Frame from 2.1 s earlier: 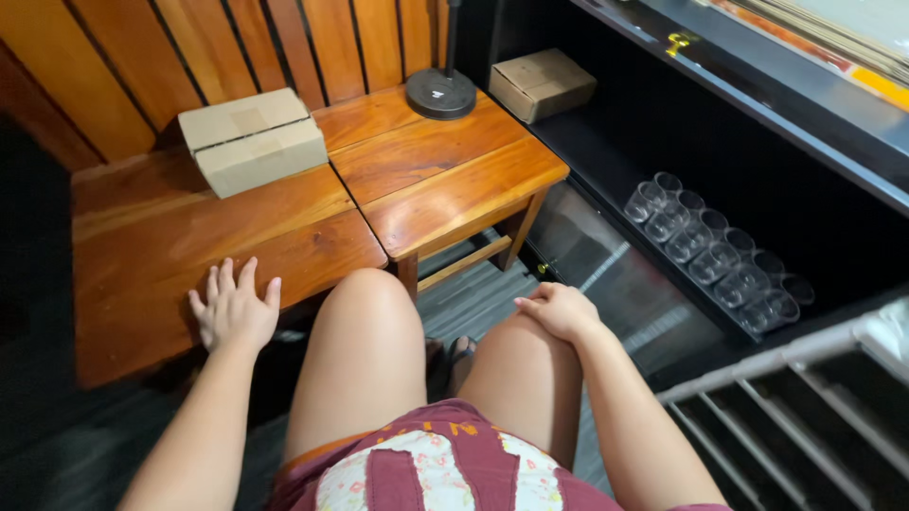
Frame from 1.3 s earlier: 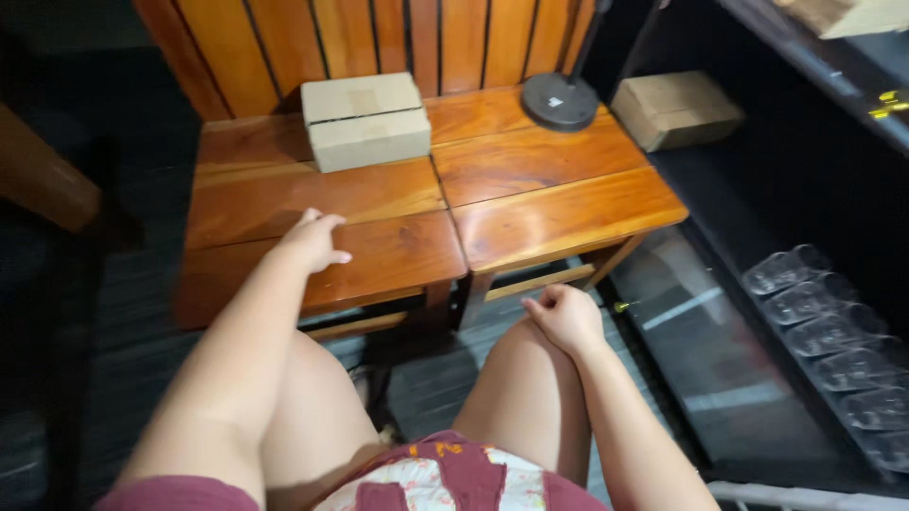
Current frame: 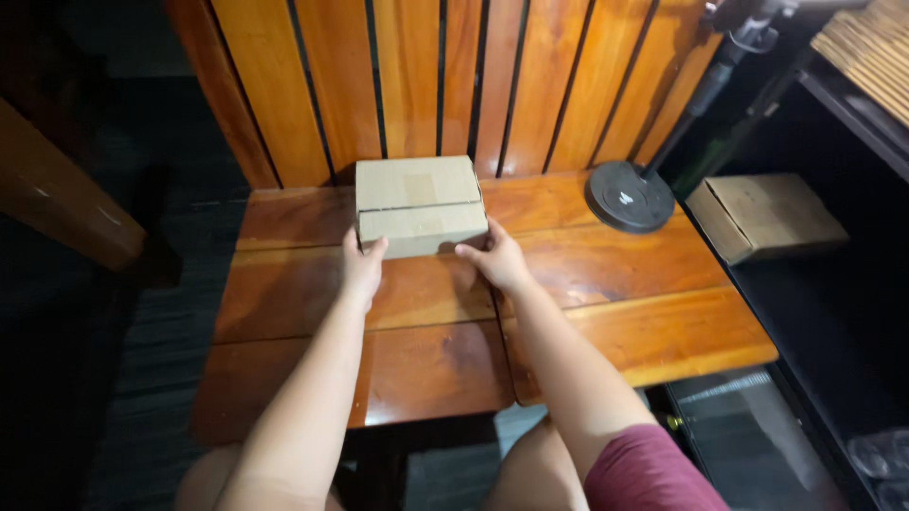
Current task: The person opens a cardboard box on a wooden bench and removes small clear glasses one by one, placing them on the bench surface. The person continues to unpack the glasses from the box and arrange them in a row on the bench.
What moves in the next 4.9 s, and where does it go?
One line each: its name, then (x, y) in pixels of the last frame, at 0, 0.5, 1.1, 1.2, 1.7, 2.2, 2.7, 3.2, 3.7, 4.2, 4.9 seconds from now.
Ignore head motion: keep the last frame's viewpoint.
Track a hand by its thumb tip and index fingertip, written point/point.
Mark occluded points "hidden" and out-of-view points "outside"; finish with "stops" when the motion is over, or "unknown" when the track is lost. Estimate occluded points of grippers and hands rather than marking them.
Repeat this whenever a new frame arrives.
cardboard box with dividers: (420, 207) (430, 251) (436, 326) (437, 334) (437, 341) (436, 335) (438, 330) (437, 328) (435, 336) (433, 338) (435, 345)
left hand: (393, 232)/(359, 223) (418, 302)/(363, 273) (415, 409)/(362, 355) (417, 417)/(362, 360) (413, 402)/(356, 357) (374, 295)/(372, 268) (356, 250)/(388, 263) (352, 319)/(342, 309) (397, 396)/(374, 365) (357, 376)/(368, 357) (361, 434)/(374, 437)
right hand: (445, 248)/(476, 216) (472, 307)/(494, 270) (486, 390)/(515, 344) (487, 395)/(516, 352) (509, 359)/(508, 338) (515, 282)/(496, 266) (500, 247)/(473, 267) (536, 311)/(535, 314) (512, 368)/(519, 354) (531, 345)/(517, 343) (528, 394)/(543, 391)

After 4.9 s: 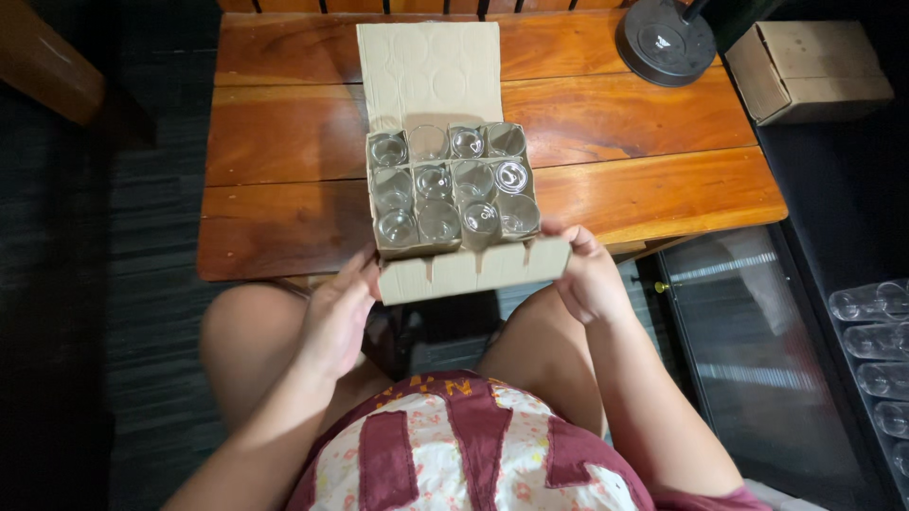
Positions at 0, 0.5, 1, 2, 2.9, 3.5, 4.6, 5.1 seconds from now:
small clear glass: (520, 216) (520, 216) (520, 216) (520, 216) (520, 212) (609, 152) (747, 89) (741, 82)
left hand: (375, 278)/(389, 281) (404, 322)/(399, 305) (390, 289)/(383, 268) (504, 233)/(497, 208) (513, 226)/(504, 198) (602, 167)/(603, 125) (737, 111)/(733, 90) (731, 110)/(723, 83)
right hand: (544, 245)/(560, 243) (518, 288)/(528, 271) (535, 261)/(541, 252) (533, 238)/(528, 199) (531, 235)/(533, 194) (611, 176)/(626, 136) (727, 100)/(773, 80) (718, 93)/(765, 74)

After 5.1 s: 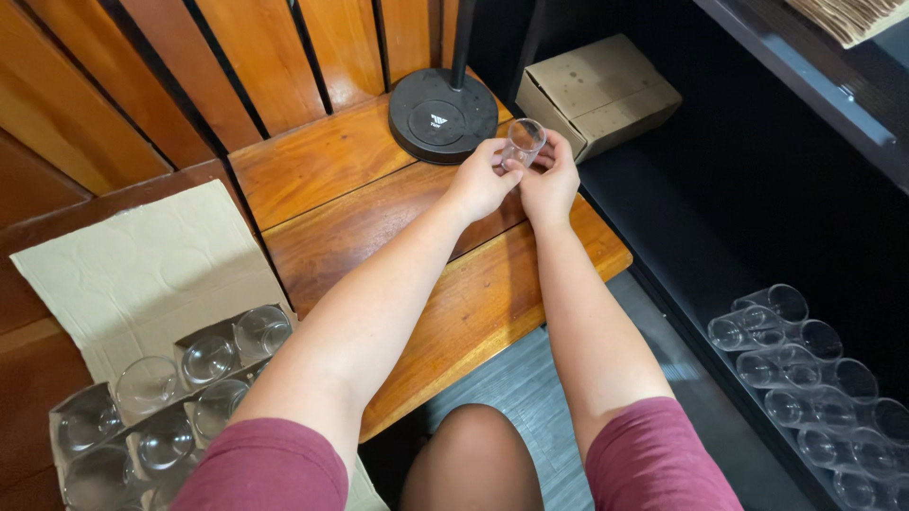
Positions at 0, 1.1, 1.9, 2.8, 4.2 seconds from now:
left hand: (528, 172)/(512, 142) (268, 397)/(269, 359) outside/(210, 467) (240, 494)/(211, 448) (227, 500)/(205, 449)
right hand: (506, 160)/(542, 129) (412, 311)/(432, 284) (253, 501)/(242, 438) (258, 487)/(244, 427) (260, 492)/(251, 428)

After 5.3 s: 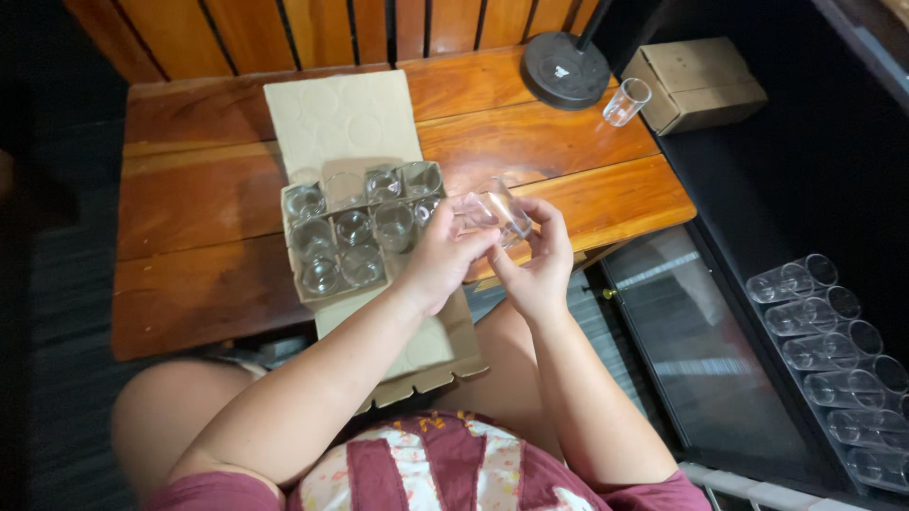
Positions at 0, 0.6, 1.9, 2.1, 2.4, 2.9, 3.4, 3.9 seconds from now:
small clear glass: (493, 214) (581, 170) (606, 108) stops
left hand: (498, 232)/(477, 200) (575, 190)/(573, 156) (610, 128)/(597, 103) (607, 126)/(592, 102) (603, 128)/(584, 107) (554, 153)/(553, 128) (374, 216)/(374, 194) (343, 286)/(346, 255)
right hand: (487, 241)/(523, 202) (564, 187)/(604, 168) (594, 130)/(618, 110) (597, 125)/(619, 110) (600, 133)/(623, 119) (574, 160)/(596, 147) (477, 201)/(488, 188) (412, 260)/(402, 235)

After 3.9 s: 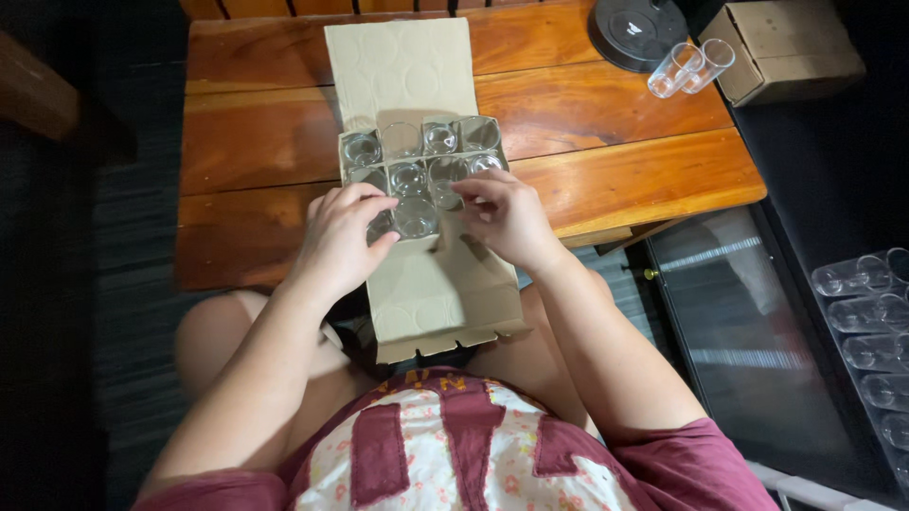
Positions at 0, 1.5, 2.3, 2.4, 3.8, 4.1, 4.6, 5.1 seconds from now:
small clear glass: (415, 219) (412, 216) (415, 212) (416, 211) (532, 144) (597, 116) (639, 87) (642, 70)
left hand: (390, 238)/(394, 207) (395, 239)/(392, 205) (402, 237)/(399, 201) (403, 235)/(399, 197) (523, 160)/(513, 123) (590, 135)/(584, 92) (634, 108)/(631, 77) (637, 89)/(628, 66)
right hand: (462, 217)/(454, 190) (433, 238)/(429, 199) (427, 237)/(431, 194) (426, 235)/(431, 191) (512, 177)/(551, 116) (572, 142)/(626, 94) (624, 100)/(662, 78) (628, 84)/(662, 67)

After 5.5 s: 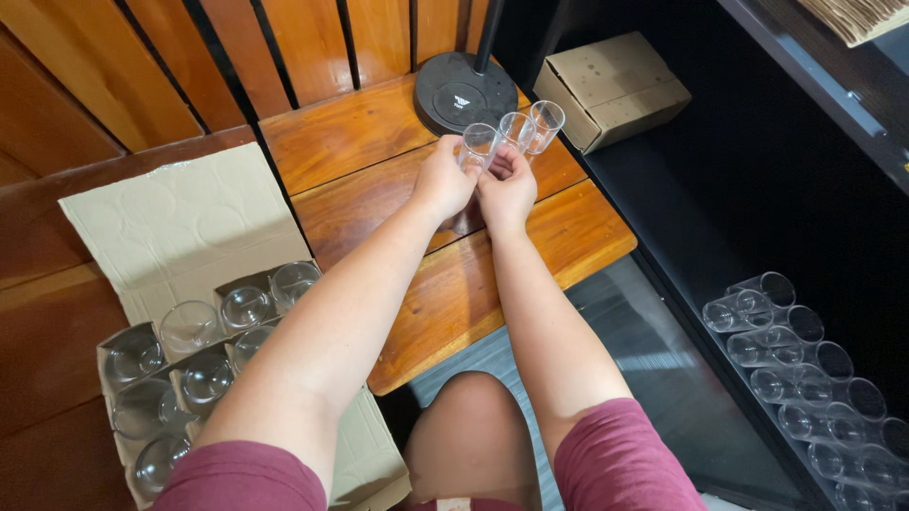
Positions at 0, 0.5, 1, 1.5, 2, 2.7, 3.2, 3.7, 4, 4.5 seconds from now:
small clear glass: (162, 464) (162, 464) (162, 464) (162, 464) (152, 464) (160, 457) (158, 457) (157, 457) (157, 457) (135, 471)
left hand: (476, 167)/(462, 141) (479, 180)/(451, 140) (217, 296)/(204, 264) (134, 488)/(125, 452) (149, 481)/(138, 442) (146, 487)/(134, 442) (155, 490)/(132, 447) (159, 485)/(136, 445) (160, 486)/(132, 445) (144, 486)/(121, 446)
right hand: (469, 164)/(496, 148) (484, 191)/(504, 178) (384, 261)/(392, 247) (236, 418)/(218, 391) (199, 465)/(178, 429) (199, 467)/(181, 420) (200, 466)/(186, 416) (198, 465)/(185, 416) (197, 467)/(181, 418) (167, 494)/(157, 430)

